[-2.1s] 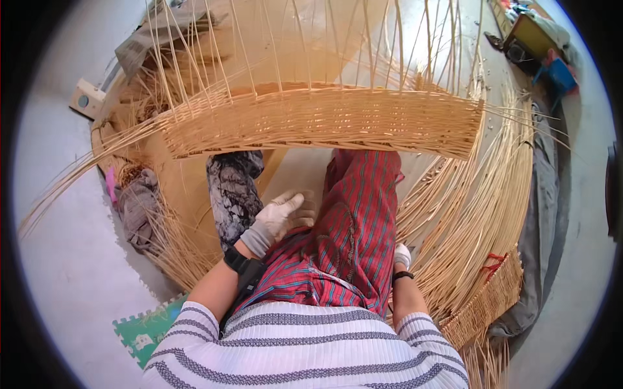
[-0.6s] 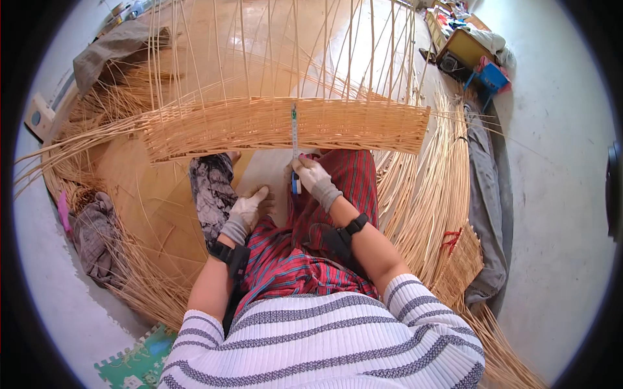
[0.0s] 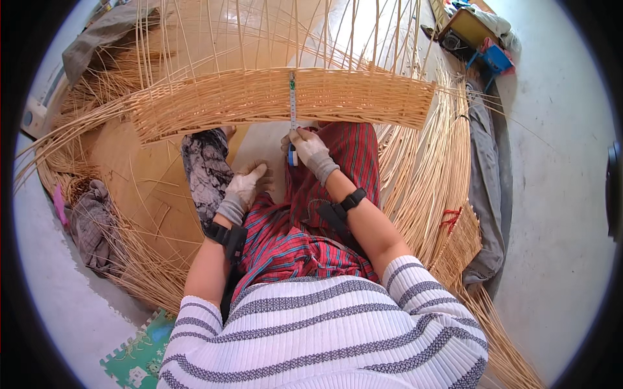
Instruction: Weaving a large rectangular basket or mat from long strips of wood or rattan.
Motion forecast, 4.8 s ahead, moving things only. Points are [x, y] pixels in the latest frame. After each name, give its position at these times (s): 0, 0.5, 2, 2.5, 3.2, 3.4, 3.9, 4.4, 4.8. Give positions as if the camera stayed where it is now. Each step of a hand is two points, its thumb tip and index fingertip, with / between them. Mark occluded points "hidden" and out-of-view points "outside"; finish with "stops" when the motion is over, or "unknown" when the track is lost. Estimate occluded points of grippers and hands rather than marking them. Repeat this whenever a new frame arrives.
rectangular wicker basket: [284, 97] [284, 97] [284, 97] [284, 97] [269, 94] [266, 90] [253, 87] [250, 88] [253, 95]
small tape measure: [293, 155] [293, 157] [272, 158] [272, 160] [361, 236] stops
long rattan strip: hidden hidden hidden hidden hidden hidden [130, 133] [233, 207] [255, 232]
left hand: [263, 165]/[267, 164] [263, 168]/[266, 164] [260, 168]/[263, 164] [263, 172]/[267, 168] [176, 101]/[180, 99] [174, 95]/[176, 99] [183, 100]/[183, 102] [216, 107]/[207, 94] [228, 105]/[215, 91]
right hand: [291, 131]/[283, 142] [291, 133]/[283, 143] [269, 134]/[262, 144] [267, 138]/[262, 147] [317, 220]/[310, 202] [226, 114]/[226, 86] [206, 93]/[228, 89] [225, 86]/[223, 84] [221, 87]/[223, 87]

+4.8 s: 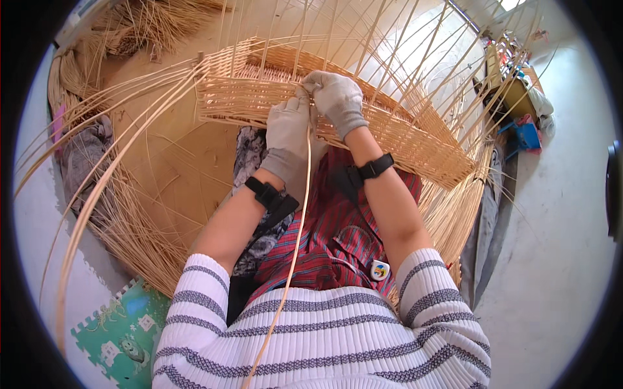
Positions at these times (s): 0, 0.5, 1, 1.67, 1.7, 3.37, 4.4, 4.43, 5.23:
rectangular wicker basket: [336, 109] [341, 110] [340, 107] [334, 108] [333, 106] [345, 109] [345, 107] [345, 107] [351, 106]
long rattan strip: [296, 248] [287, 173] hidden hidden hidden hidden hidden hidden hidden
left hand: [311, 110]/[301, 88] [355, 157]/[359, 149] [193, 224]/[185, 222] [292, 88]/[301, 66] [291, 89]/[298, 69] [179, 65]/[193, 60] [234, 83]/[217, 94] [234, 84]/[218, 94] [261, 94]/[258, 101]
right hand: [308, 86]/[308, 85] [308, 87]/[307, 84] [326, 74]/[318, 60] [311, 108]/[306, 82] [310, 110]/[307, 82] [278, 100]/[284, 97] [321, 91]/[332, 82] [321, 99]/[332, 91] [250, 57]/[245, 58]

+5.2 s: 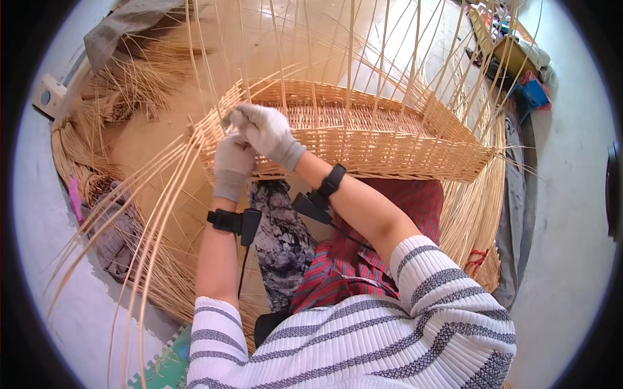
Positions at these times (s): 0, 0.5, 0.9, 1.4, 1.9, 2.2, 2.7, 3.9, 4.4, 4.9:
left hand: [255, 142]/[254, 149] [261, 122]/[251, 131] [257, 138]/[247, 135] [189, 167]/[188, 157] [233, 162]/[223, 142] [243, 165]/[242, 125] [297, 154]/[299, 112] [322, 87]/[328, 61] [252, 141]/[251, 135] [274, 156]/[273, 153]
right hand: [228, 117]/[225, 117] [336, 185]/[330, 181] [274, 194]/[270, 197] [189, 245]/[158, 249] [298, 113]/[302, 109] [260, 59]/[261, 30] [317, 61]/[310, 38] [328, 111]/[335, 92] [306, 134]/[315, 111] [294, 130]/[311, 124]

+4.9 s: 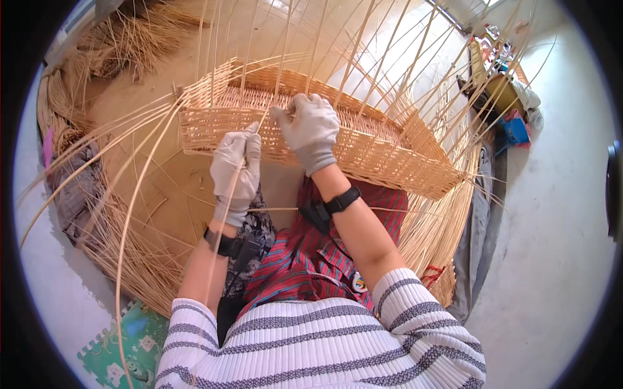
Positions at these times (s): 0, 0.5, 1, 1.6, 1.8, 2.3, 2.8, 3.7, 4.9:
long rattan strip: [221, 233] [259, 250] [146, 202] hidden hidden hidden hidden hidden hidden
left hand: [253, 133]/[252, 131] [296, 139]/[297, 127] [200, 182]/[213, 176] [151, 134]/[152, 126] [150, 148]/[161, 137] [149, 114]/[161, 107] [215, 107]/[204, 88] [260, 117]/[247, 115] [260, 113]/[256, 110]
right hand: [277, 113]/[295, 111] [292, 110]/[291, 107] [296, 110]/[296, 108] [161, 197]/[150, 181] [153, 223]/[139, 203] [292, 103]/[268, 113] [260, 67]/[265, 57] [283, 114]/[288, 101] [259, 133]/[256, 122]

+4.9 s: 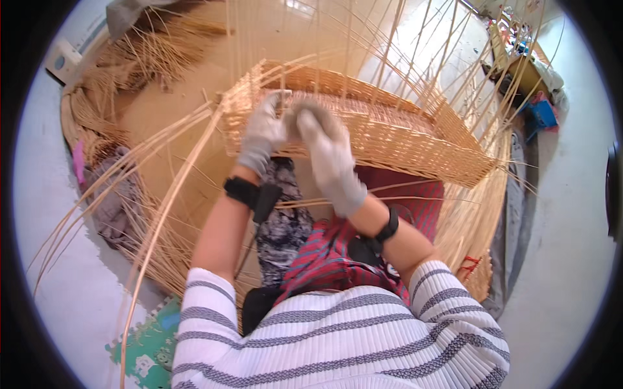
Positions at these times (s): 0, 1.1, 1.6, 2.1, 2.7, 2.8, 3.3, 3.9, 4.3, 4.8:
long rattan strip: hidden hidden hidden hidden hidden hidden hidden [206, 118] [318, 205] [312, 236]
left hand: [292, 109]/[288, 107] [234, 126]/[224, 109] [269, 106]/[265, 82] [304, 122]/[317, 89] [358, 117]/[361, 90] [368, 114]/[366, 82] [345, 77]/[356, 55] [275, 108]/[274, 106] [322, 129]/[317, 107] [361, 177]/[361, 172]
right hand: [292, 126]/[288, 116] [298, 67]/[285, 57] [312, 94]/[313, 83] [350, 84]/[351, 73] [388, 118]/[389, 119] [382, 107]/[387, 104] [358, 93]/[362, 79] [311, 113]/[327, 111] [329, 106]/[327, 105] [319, 108]/[318, 105]

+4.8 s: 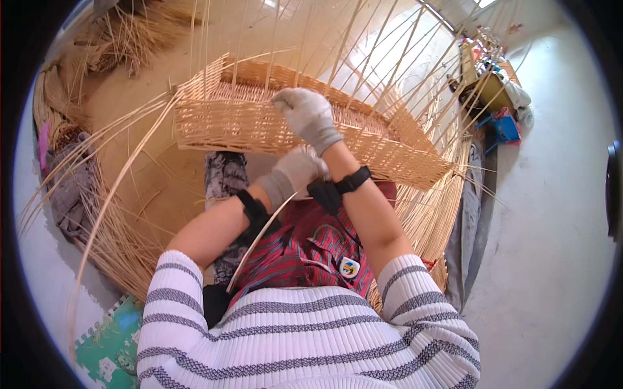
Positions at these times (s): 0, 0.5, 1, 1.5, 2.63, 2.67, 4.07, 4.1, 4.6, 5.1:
rectangular wicker basket: [310, 119] [314, 120] [285, 110] [290, 110] [313, 118] [313, 117] [310, 120] [311, 119] [316, 116] [314, 112]
left hand: [314, 174]/[314, 169] [163, 260]/[161, 255] [176, 112]/[173, 107] [185, 109]/[200, 88] [248, 99]/[239, 95] [250, 100]/[239, 96] [209, 114]/[204, 102] [197, 113]/[192, 104] [171, 130]/[169, 114] [229, 130]/[227, 88]
right hand: [278, 103]/[277, 100] [291, 117]/[287, 103] [183, 163]/[177, 156] [191, 176]/[184, 164] [284, 106]/[291, 103] [281, 103]/[289, 99] [287, 186]/[254, 203] [272, 199]/[246, 221] [161, 192]/[134, 182] [271, 44]/[273, 30]

